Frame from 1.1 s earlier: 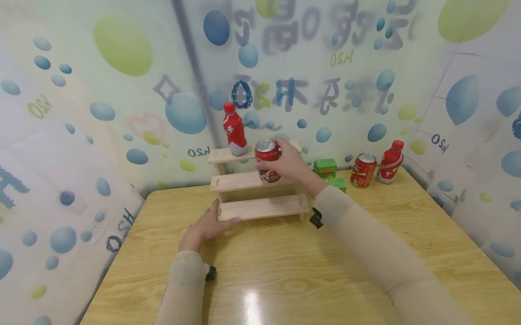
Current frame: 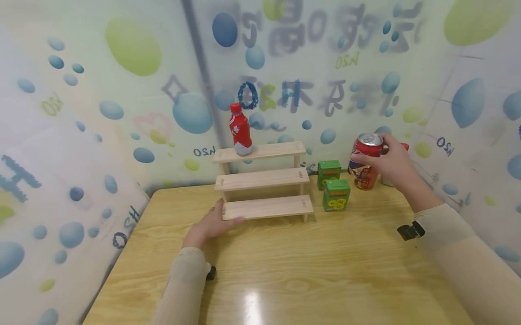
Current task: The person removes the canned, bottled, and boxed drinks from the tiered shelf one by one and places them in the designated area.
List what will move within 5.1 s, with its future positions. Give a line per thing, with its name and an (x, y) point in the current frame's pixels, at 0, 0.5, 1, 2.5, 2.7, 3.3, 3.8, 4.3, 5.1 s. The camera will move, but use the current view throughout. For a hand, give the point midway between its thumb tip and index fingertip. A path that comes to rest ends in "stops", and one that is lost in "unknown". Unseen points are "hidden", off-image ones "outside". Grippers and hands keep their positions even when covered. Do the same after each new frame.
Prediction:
red soda can: (366, 156) (382, 173) (381, 184) (381, 194) stops
right hand: (358, 144) (377, 161) (376, 174) (376, 183) (375, 184) (374, 185) (371, 172) (318, 138) (230, 117)

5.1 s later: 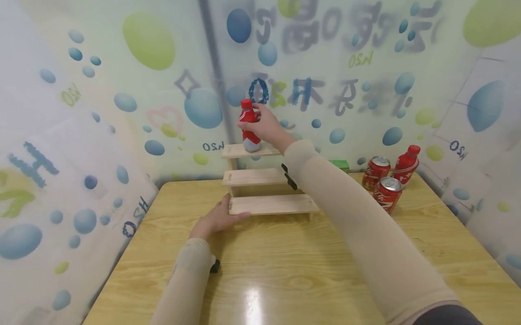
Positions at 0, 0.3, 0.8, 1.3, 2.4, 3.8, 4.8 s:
red and white plastic bottle: (250, 127) (250, 127) (251, 128) (254, 129) (277, 127) (415, 145) (425, 188)
right hand: (240, 113) (240, 115) (244, 116) (248, 117) (273, 117) (413, 128) (430, 177)

